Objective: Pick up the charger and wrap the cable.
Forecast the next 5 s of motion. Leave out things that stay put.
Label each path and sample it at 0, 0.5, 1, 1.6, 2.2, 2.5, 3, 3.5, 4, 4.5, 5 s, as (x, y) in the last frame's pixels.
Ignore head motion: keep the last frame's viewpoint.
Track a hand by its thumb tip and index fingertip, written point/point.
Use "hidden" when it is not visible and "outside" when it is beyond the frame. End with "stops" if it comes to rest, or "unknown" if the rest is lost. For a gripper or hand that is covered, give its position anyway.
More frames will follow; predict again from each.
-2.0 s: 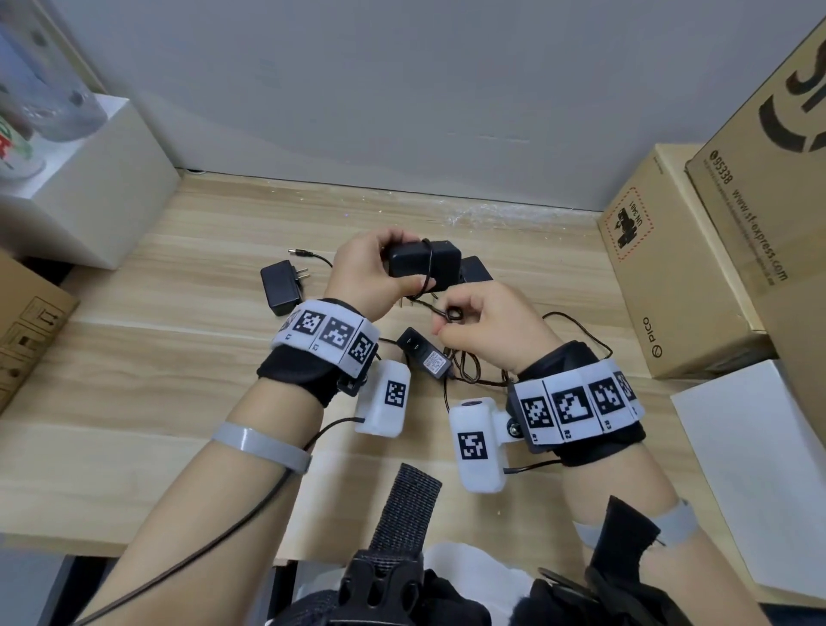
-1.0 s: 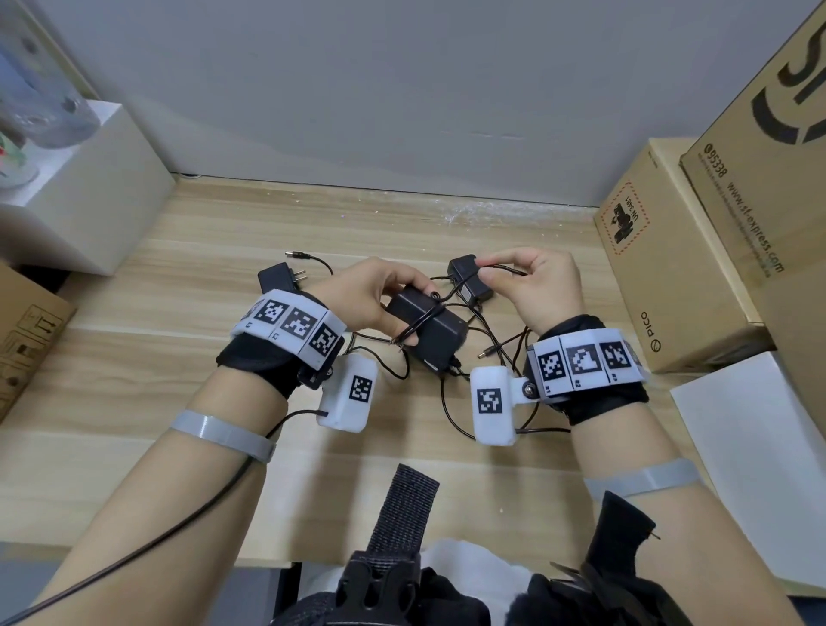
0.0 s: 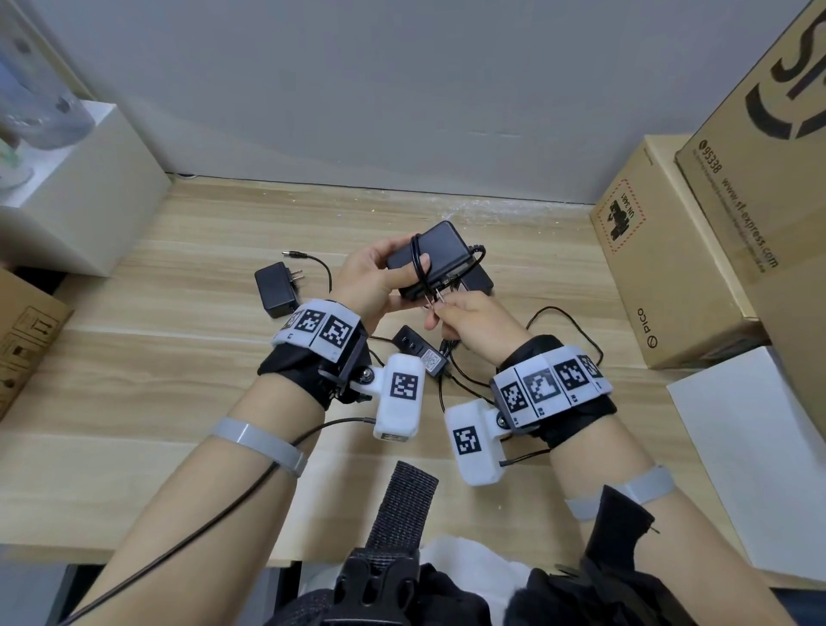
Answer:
black charger with cable: (431, 258) (423, 265) (446, 311) (436, 255) (435, 312) (441, 314) (428, 235) (422, 247) (426, 246) (425, 258) (437, 269)
left hand: (425, 263)/(425, 241) (427, 276)/(423, 236) (438, 329)/(451, 265) (434, 266)/(432, 230) (432, 327)/(444, 279) (438, 332)/(452, 280) (420, 252)/(424, 225) (423, 257)/(419, 231) (426, 258)/(420, 230) (432, 267)/(424, 223) (430, 291)/(438, 226)
right hand: (434, 303)/(427, 328) (419, 305)/(428, 337) (461, 270)/(460, 278) (440, 310)/(419, 313) (439, 274)/(441, 275) (463, 267)/(458, 269) (445, 300)/(436, 305) (428, 308)/(431, 309) (436, 304)/(414, 288) (448, 260)/(435, 251) (456, 259)/(449, 267)

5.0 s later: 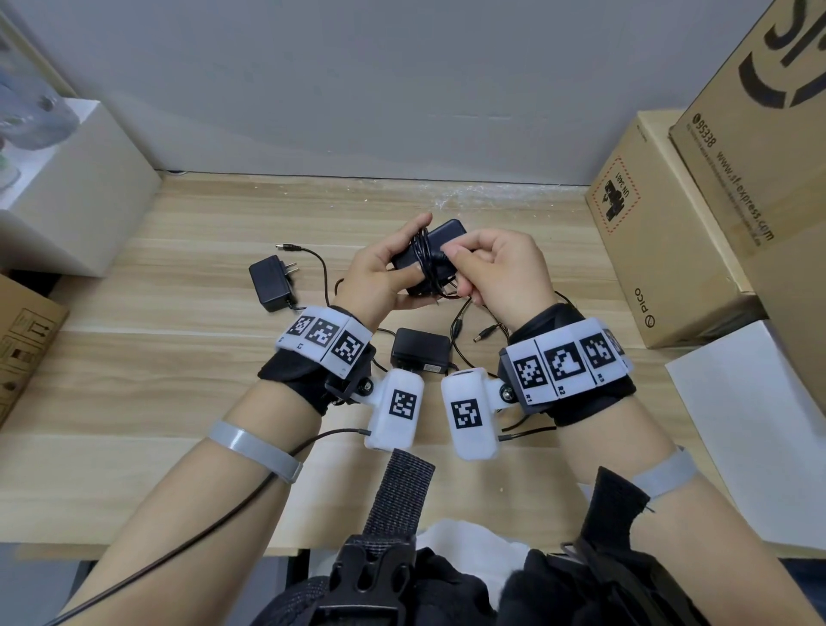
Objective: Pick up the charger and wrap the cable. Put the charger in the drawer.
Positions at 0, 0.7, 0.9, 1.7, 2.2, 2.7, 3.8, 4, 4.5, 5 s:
black charger with cable: (430, 254) (417, 268) (411, 269) (437, 303) (421, 309) (364, 371) outside outside outside hidden
left hand: (423, 277)/(429, 211) (435, 289)/(439, 226) (428, 296)/(425, 235) (430, 316)/(440, 268) (418, 285)/(411, 266) (360, 348)/(352, 327) outside outside outside (102, 559)/(95, 552)
right hand: (448, 243)/(441, 251) (433, 267)/(421, 230) (439, 267)/(427, 241) (435, 241)/(445, 229) (449, 274)/(430, 268) (365, 357)/(370, 345) outside outside outside (125, 522)/(116, 536)

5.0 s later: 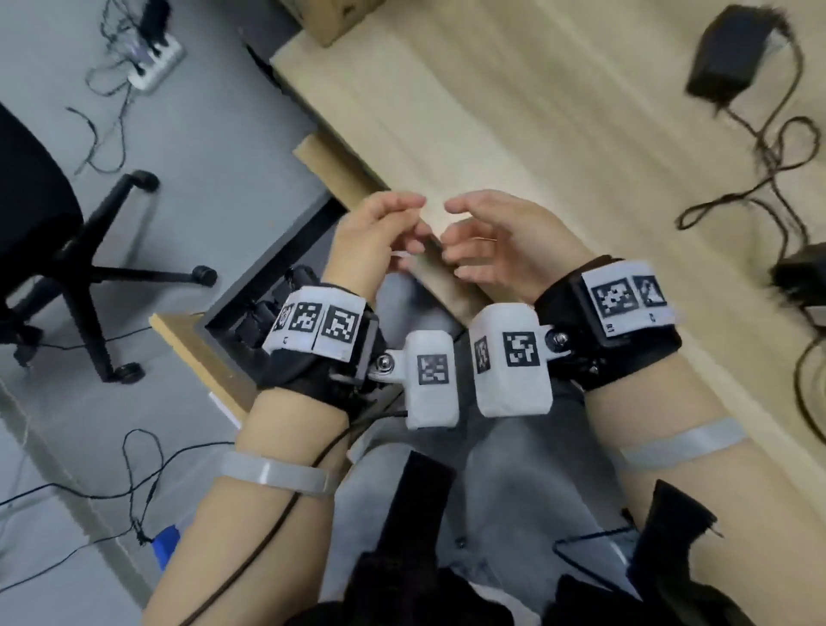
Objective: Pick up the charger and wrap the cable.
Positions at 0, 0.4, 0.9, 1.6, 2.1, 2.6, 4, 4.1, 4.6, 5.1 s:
black charger with cable: (803, 275) (803, 275) (798, 281) outside outside outside outside outside outside outside
left hand: (414, 214)/(425, 204) outside (802, 252)/(813, 234) outside outside outside outside outside outside outside
right hand: (468, 198)/(459, 204) outside (798, 303)/(820, 262) outside outside outside outside outside outside outside

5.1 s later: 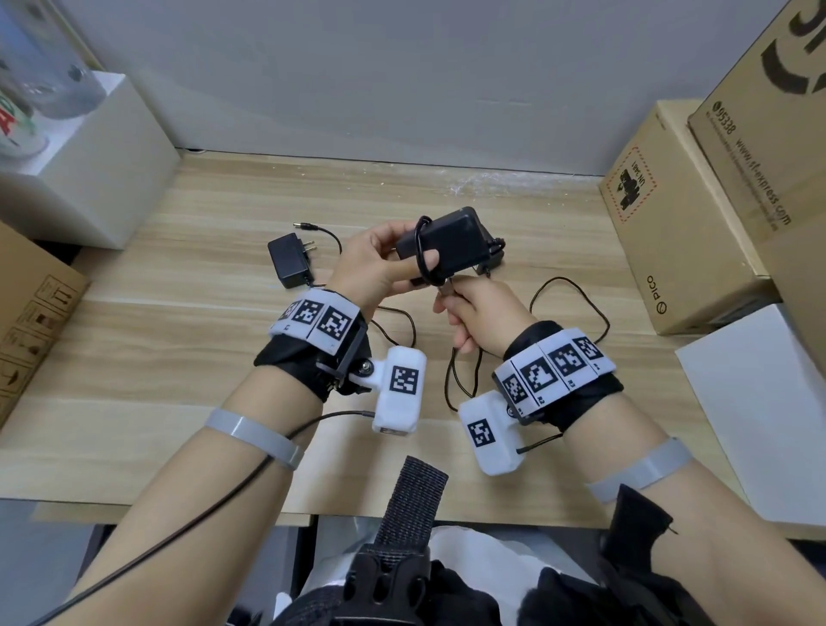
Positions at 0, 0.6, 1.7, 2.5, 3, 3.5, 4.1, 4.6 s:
black charger with cable: (445, 244) (437, 252) (448, 241) (441, 324) (438, 234) (406, 244) (424, 269) (432, 274)
left hand: (435, 262)/(429, 236) (435, 268)/(424, 237) (444, 259)/(434, 229) (424, 330)/(442, 297) (433, 258)/(422, 234) (404, 252)/(387, 245) (429, 274)/(409, 239) (433, 279)/(429, 233)
right hand: (445, 296)/(432, 310) (420, 292)/(454, 320) (448, 293)/(433, 308) (449, 282)/(460, 278) (464, 287)/(447, 287) (433, 320)/(415, 312) (461, 262)/(455, 257) (466, 265)/(455, 261)

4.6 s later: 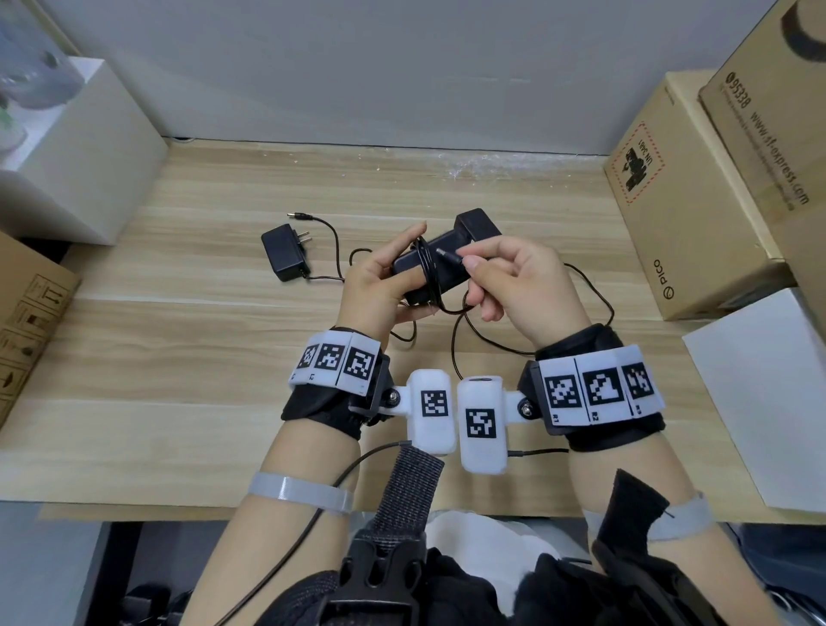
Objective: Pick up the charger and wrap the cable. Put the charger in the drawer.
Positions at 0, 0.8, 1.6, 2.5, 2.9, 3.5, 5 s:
black charger with cable: (431, 266) (439, 283) (455, 304) (410, 326) (308, 436) outside outside
left hand: (432, 271)/(427, 223) (444, 294)/(456, 235) (439, 315)/(443, 279) (408, 302)/(405, 290) (300, 412)/(288, 399) outside outside
right hand: (466, 256)/(454, 253) (440, 272)/(461, 257) (441, 246)/(443, 236) (426, 282)/(453, 291) (301, 429)/(309, 396) outside (272, 610)/(255, 597)

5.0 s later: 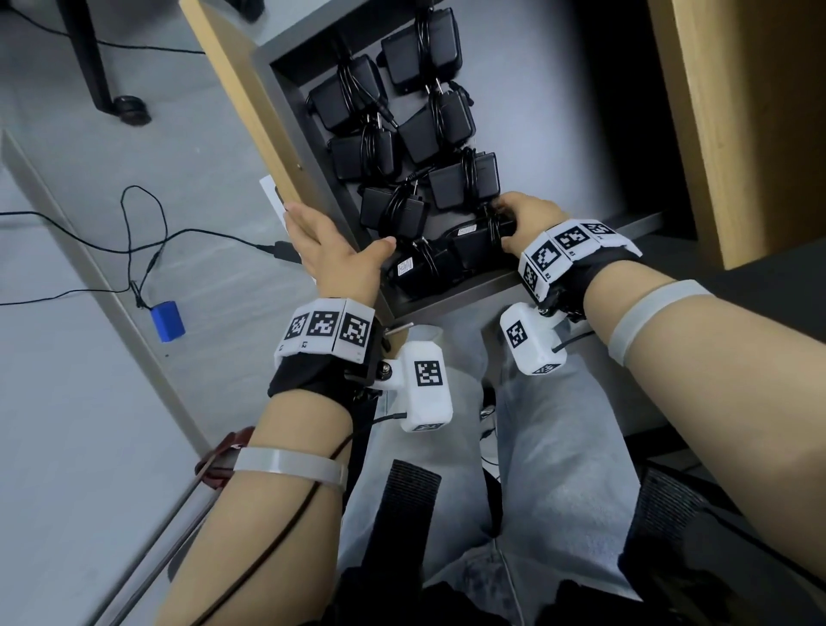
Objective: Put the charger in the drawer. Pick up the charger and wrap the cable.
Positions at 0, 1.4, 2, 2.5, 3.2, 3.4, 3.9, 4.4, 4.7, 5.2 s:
left hand: (388, 236)/(292, 206) outside outside unknown
right hand: (503, 238)/(494, 204) outside unknown

